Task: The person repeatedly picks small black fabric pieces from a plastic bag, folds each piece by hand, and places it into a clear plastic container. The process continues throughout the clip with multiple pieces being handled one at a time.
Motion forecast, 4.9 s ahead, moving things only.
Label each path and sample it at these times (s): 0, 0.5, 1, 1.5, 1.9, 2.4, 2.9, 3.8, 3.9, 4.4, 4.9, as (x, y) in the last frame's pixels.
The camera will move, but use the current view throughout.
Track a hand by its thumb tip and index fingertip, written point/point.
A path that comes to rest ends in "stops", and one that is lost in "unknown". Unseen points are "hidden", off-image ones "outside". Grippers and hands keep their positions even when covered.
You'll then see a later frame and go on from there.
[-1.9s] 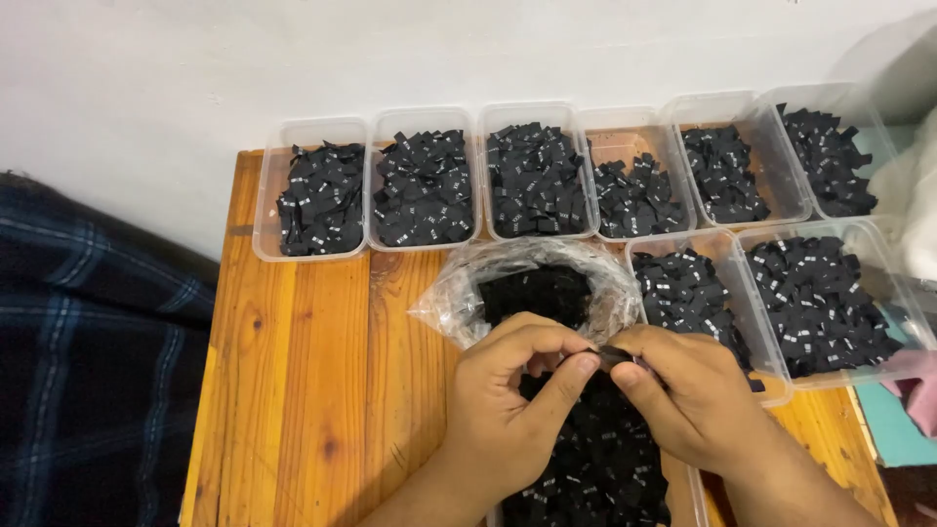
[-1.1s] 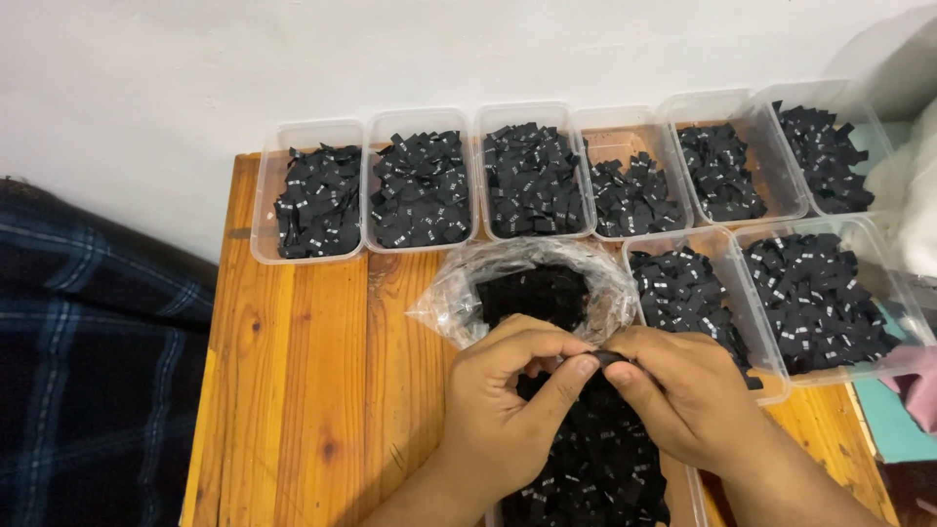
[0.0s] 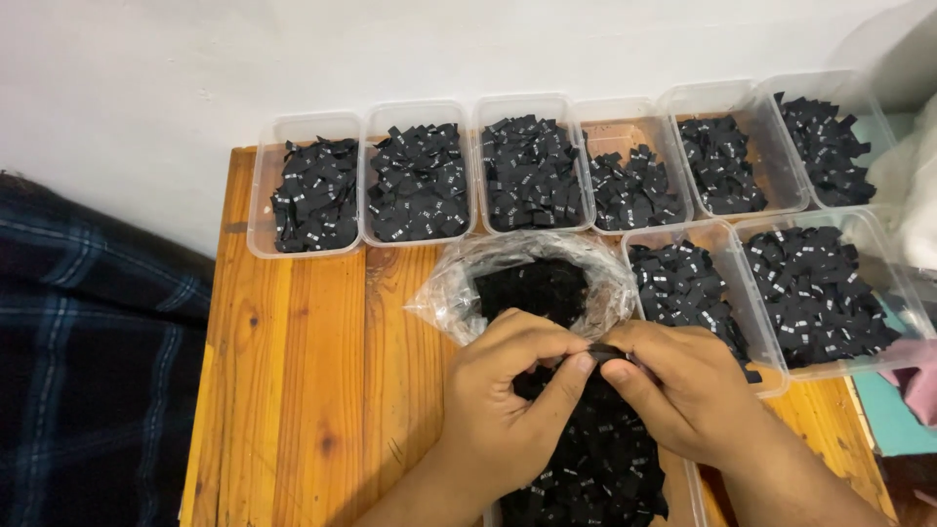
pink thread snips: (632, 360) (632, 361) (638, 356) (637, 358) (640, 349) (651, 348) (646, 344) (661, 339) stops
small black fabric label: (596, 353) (597, 352) (593, 348) (594, 350) (578, 329) (557, 319) (478, 287) hidden hidden hidden hidden
left hand: (588, 354)/(596, 353) (587, 354)/(595, 353) (581, 348)/(588, 345) (586, 351)/(591, 349) (573, 344)/(580, 320) (559, 340)/(557, 304) (486, 313)/(469, 295) (403, 240)/(399, 225) (407, 238)/(404, 225) (408, 239)/(408, 223) (425, 249)/(432, 236)
right hand: (612, 367)/(598, 359) (613, 362)/(599, 363) (617, 360)/(609, 365) (614, 362)/(598, 358) (626, 350)/(598, 342) (630, 366)/(638, 316) (628, 359)/(609, 303) (611, 343)/(610, 296) (611, 343)/(611, 296) (611, 338)/(612, 296) (613, 333)/(618, 292)

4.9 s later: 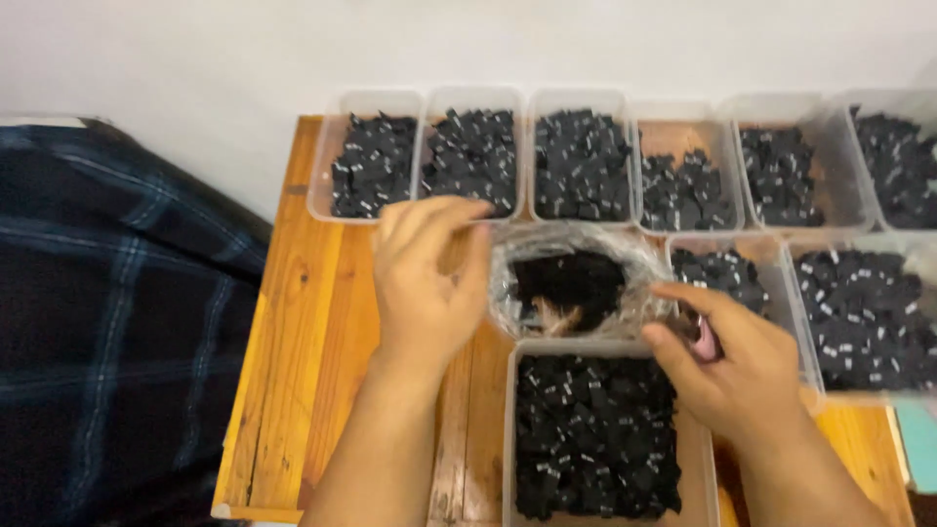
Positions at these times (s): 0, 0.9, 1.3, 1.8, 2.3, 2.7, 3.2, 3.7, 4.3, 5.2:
pink thread snips: (701, 338) (716, 340) (700, 370) (716, 390) (714, 390) (711, 381) (715, 381) (726, 380) (717, 381) (729, 356)
small black fabric label: hidden hidden (611, 349) (640, 354) (640, 359) (636, 356) (634, 359) (650, 359) (647, 359) hidden
left hand: (482, 223)/(489, 212) (599, 392)/(577, 396) (609, 358)/(603, 356) (635, 368)/(630, 367) (632, 364)/(636, 360) (619, 359)/(627, 369) (639, 370)/(640, 341) (636, 363)/(634, 334) (626, 354)/(637, 348) (592, 197)/(602, 193)
right hand: (651, 329)/(660, 290) (667, 320)/(671, 295) (640, 364)/(642, 327) (649, 362)/(650, 354) (648, 364)/(647, 350) (659, 372)/(656, 348) (659, 362)/(657, 357) (668, 359)/(670, 364) (670, 367)/(659, 360) (685, 334)/(673, 320)

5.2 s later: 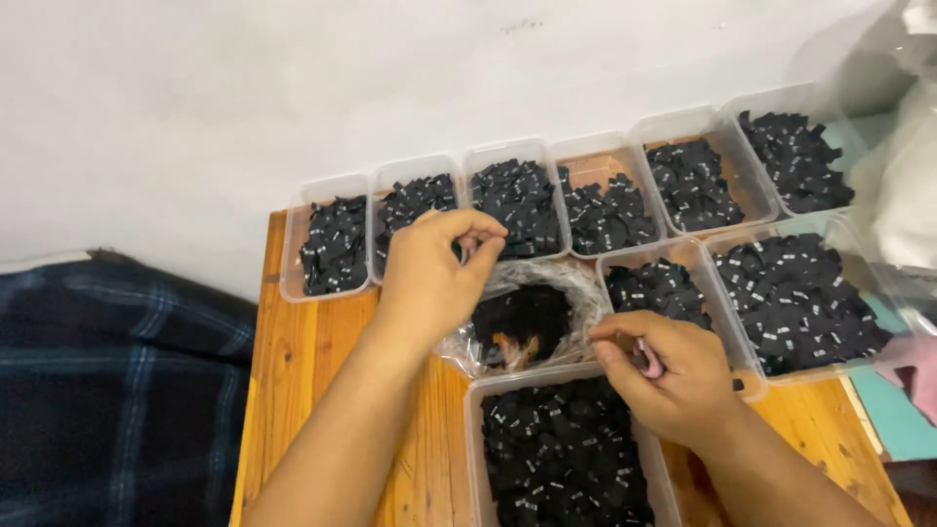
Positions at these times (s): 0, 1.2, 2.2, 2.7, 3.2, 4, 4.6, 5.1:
pink thread snips: (646, 357) (644, 348) (642, 358) (638, 362) (638, 364) (622, 419) (632, 404) (627, 402)
small black fabric label: hidden hidden hidden (568, 426) (556, 424) (559, 416) (558, 394) (557, 409)
left hand: (498, 242)/(507, 237) (536, 460)/(553, 441) (528, 450)/(548, 442) (583, 440)/(574, 418) (560, 433)/(568, 422) (555, 431)/(557, 404) (548, 405)/(551, 397) (537, 423)/(538, 424)
right hand: (605, 344)/(594, 334) (605, 333)/(595, 326) (604, 342)/(593, 335) (599, 347)/(587, 337) (596, 351)/(585, 339) (580, 421)/(583, 424) (574, 413)/(572, 390) (578, 414)/(567, 391)

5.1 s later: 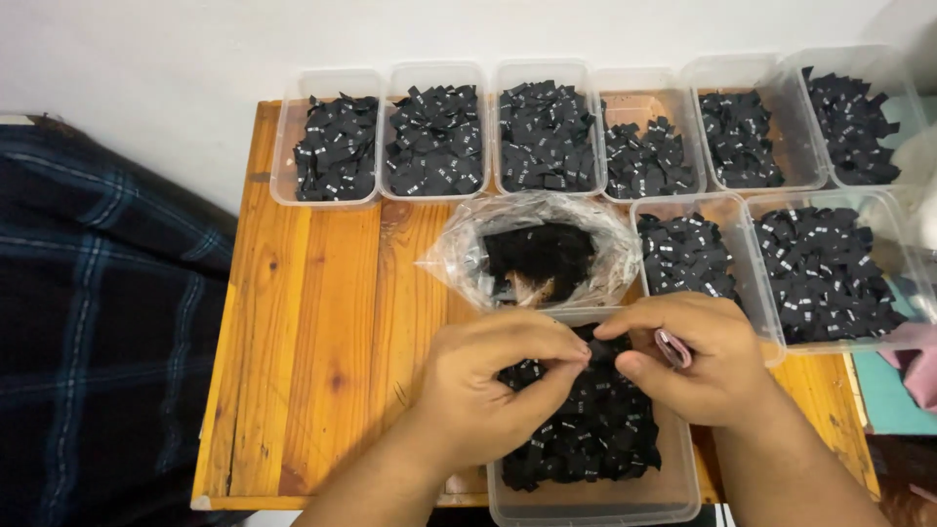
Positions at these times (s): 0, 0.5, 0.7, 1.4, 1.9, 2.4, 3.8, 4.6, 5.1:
pink thread snips: (672, 348) (684, 353) (687, 353) (686, 348) (679, 350) (629, 353) (620, 350) (673, 356) (667, 361)
left hand: (583, 360)/(587, 360) (592, 363)/(586, 335) (591, 364)/(585, 328) (601, 361)/(602, 320) (591, 351)/(589, 338) (571, 341)/(577, 338) (573, 344)/(584, 340) (584, 357)/(578, 341) (594, 355)/(611, 327)
right hand: (615, 356)/(602, 332) (611, 353)/(611, 347) (614, 351)/(614, 345) (618, 343)/(621, 342) (621, 344)/(610, 330) (620, 364)/(600, 353) (612, 355)/(597, 358) (612, 359)/(611, 338) (602, 358)/(614, 354)

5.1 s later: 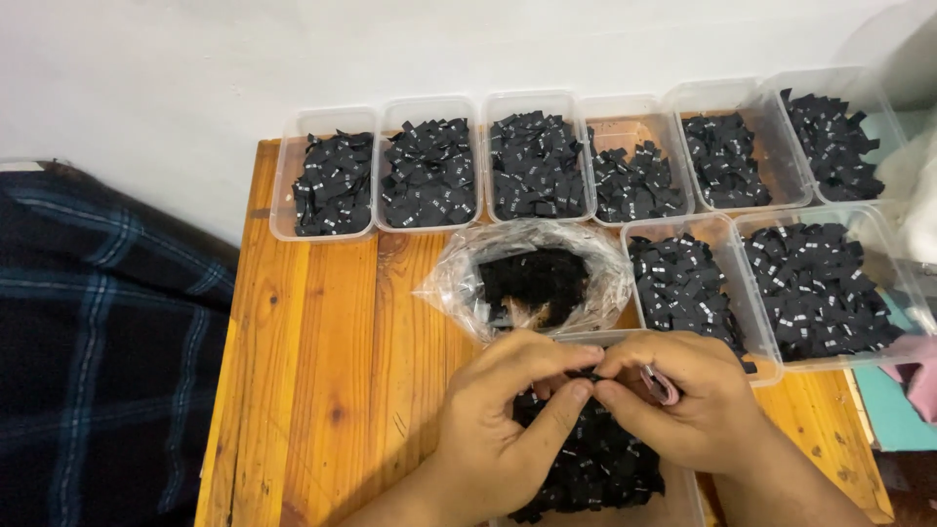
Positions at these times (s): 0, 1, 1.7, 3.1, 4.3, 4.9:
pink thread snips: (659, 385) (667, 383) (652, 376) (618, 372) (618, 371) (628, 343)
small black fabric label: (591, 375) (596, 372) (572, 355) (572, 363) (573, 362) (555, 348)
left hand: (583, 383)/(598, 354) (586, 377)/(588, 365) (563, 362)/(567, 337) (554, 364)/(564, 357) (555, 362)/(565, 354) (550, 361)/(555, 327)
right hand: (595, 383)/(607, 379) (601, 384)/(604, 370) (605, 403)/(592, 355) (595, 378)/(578, 364) (595, 372)/(574, 363) (595, 344)/(594, 305)

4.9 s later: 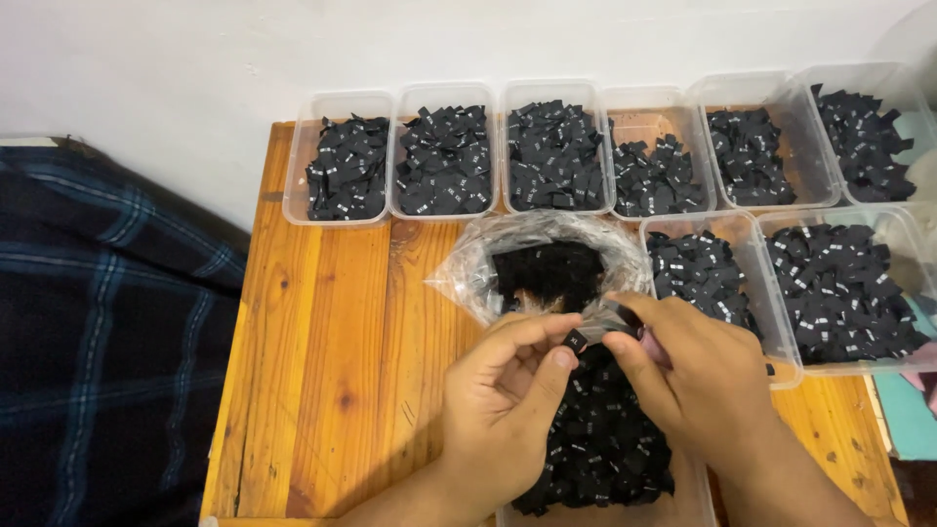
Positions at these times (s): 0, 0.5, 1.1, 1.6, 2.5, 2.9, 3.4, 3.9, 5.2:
pink thread snips: (647, 340) (679, 366) (688, 359) (683, 357) (680, 334) (678, 329) (678, 338) (679, 339) (686, 367)
small black fabric label: (575, 341) (597, 349) (613, 355) (601, 342) hidden hidden hidden hidden hidden
left hand: (570, 354)/(576, 320) (582, 365)/(579, 318) (596, 368)/(594, 371) (586, 361)/(578, 342) (348, 218)/(353, 202) (558, 386)/(565, 384) (572, 373)/(561, 366) (575, 365)/(567, 362) (609, 399)/(592, 367)
right hand: (614, 339)/(612, 300) (618, 365)/(615, 333) (635, 347)/(632, 356) (616, 355)/(624, 322) (622, 329)/(635, 304) (625, 315)/(633, 300) (620, 319)/(631, 305) (622, 323)/(630, 312) (621, 366)/(623, 359)

